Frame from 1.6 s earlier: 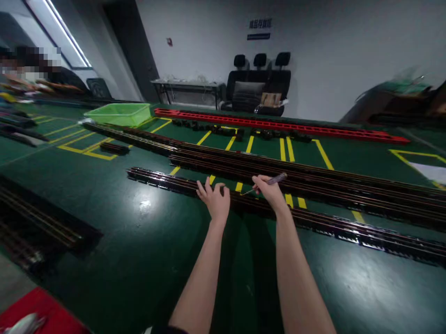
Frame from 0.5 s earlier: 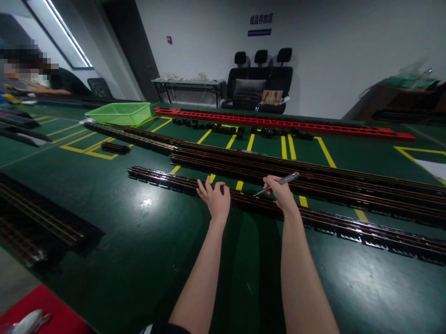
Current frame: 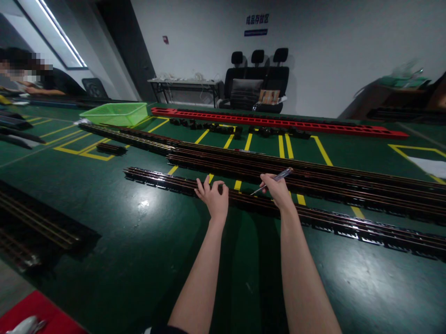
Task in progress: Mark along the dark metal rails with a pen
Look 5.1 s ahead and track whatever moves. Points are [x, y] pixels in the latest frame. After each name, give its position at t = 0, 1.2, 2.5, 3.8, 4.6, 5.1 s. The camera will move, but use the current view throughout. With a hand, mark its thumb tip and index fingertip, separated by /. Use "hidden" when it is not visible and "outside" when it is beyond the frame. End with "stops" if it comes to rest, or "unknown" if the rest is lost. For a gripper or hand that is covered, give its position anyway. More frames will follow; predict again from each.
gray marking pen: [275, 180] [258, 178] [273, 181] [276, 180] [258, 178] [258, 180]
long dark metal rail assembly: [270, 206] [251, 201] [256, 203] [250, 201] [234, 199] [234, 199]
right hand: [259, 174]/[262, 186] [245, 172]/[246, 185] [256, 177]/[262, 189] [260, 174]/[262, 187] [243, 172]/[244, 186] [243, 174]/[246, 187]

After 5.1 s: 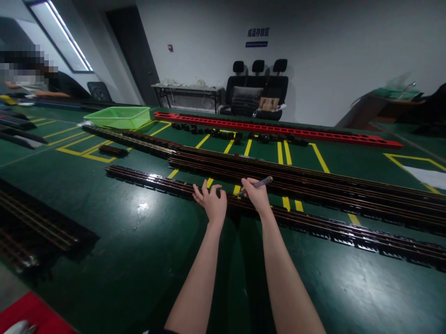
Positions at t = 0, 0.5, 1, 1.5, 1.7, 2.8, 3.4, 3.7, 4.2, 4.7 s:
gray marking pen: [256, 186] [263, 187] [273, 189] [276, 189] [275, 189] [264, 186] [255, 185] [262, 186] [270, 187] [270, 187]
long dark metal rail assembly: [233, 203] [231, 204] [231, 204] [231, 204] [231, 204] [223, 201] [218, 199] stops
right hand: [241, 179]/[244, 192] [248, 181]/[251, 193] [256, 182]/[259, 195] [259, 183]/[261, 195] [260, 182]/[261, 195] [249, 180]/[250, 193] [240, 180]/[245, 192] [246, 180]/[249, 193] [253, 181]/[257, 193] [254, 181]/[257, 193]

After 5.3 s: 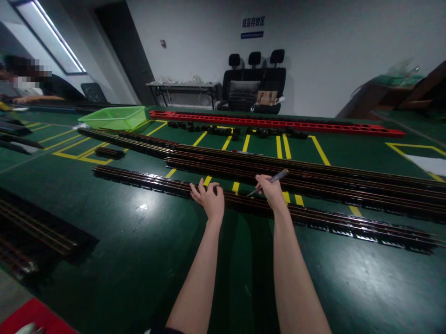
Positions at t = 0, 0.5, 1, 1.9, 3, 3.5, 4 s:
gray marking pen: [270, 182] [266, 180] [254, 180] [267, 184] [279, 186] [275, 184] [270, 182]
long dark metal rail assembly: [216, 197] [211, 194] [205, 194] [206, 194] [207, 194] [205, 195] [200, 192]
right hand: [255, 176]/[257, 188] [254, 173]/[253, 188] [241, 172]/[244, 188] [251, 177]/[253, 190] [260, 179]/[263, 192] [259, 177]/[260, 191] [253, 177]/[255, 190]

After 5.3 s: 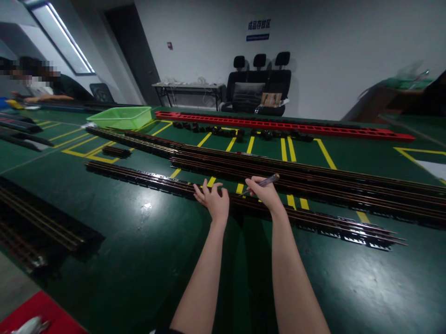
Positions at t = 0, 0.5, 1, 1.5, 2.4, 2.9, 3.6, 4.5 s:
gray marking pen: [263, 184] [279, 185] [279, 187] [283, 187] [283, 187] [276, 189] [279, 196] [283, 193]
left hand: [221, 190]/[222, 187] [232, 190]/[235, 193] [232, 189]/[235, 193] [231, 189]/[236, 194] [229, 188]/[233, 192] [227, 190]/[230, 194] [250, 210]/[242, 194] [249, 208]/[242, 196]
right hand: [246, 180]/[253, 191] [260, 179]/[263, 192] [261, 181]/[265, 193] [263, 180]/[267, 192] [262, 181]/[266, 193] [257, 183]/[260, 194] [258, 203]/[257, 199] [264, 195]/[264, 199]

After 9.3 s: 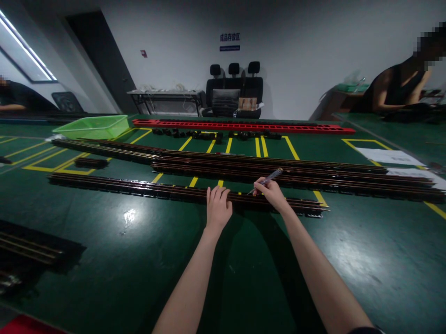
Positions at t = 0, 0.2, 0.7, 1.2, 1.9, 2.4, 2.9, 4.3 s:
long dark metal rail assembly: [171, 192] [171, 193] [171, 192] [172, 192] [171, 192] [172, 192] [171, 192] [161, 191]
left hand: [225, 200]/[230, 191] [233, 202]/[232, 189] [236, 202]/[232, 192] [235, 202]/[232, 192] [236, 202]/[232, 192] [237, 200]/[232, 194] [235, 200]/[235, 191] [221, 200]/[229, 191]

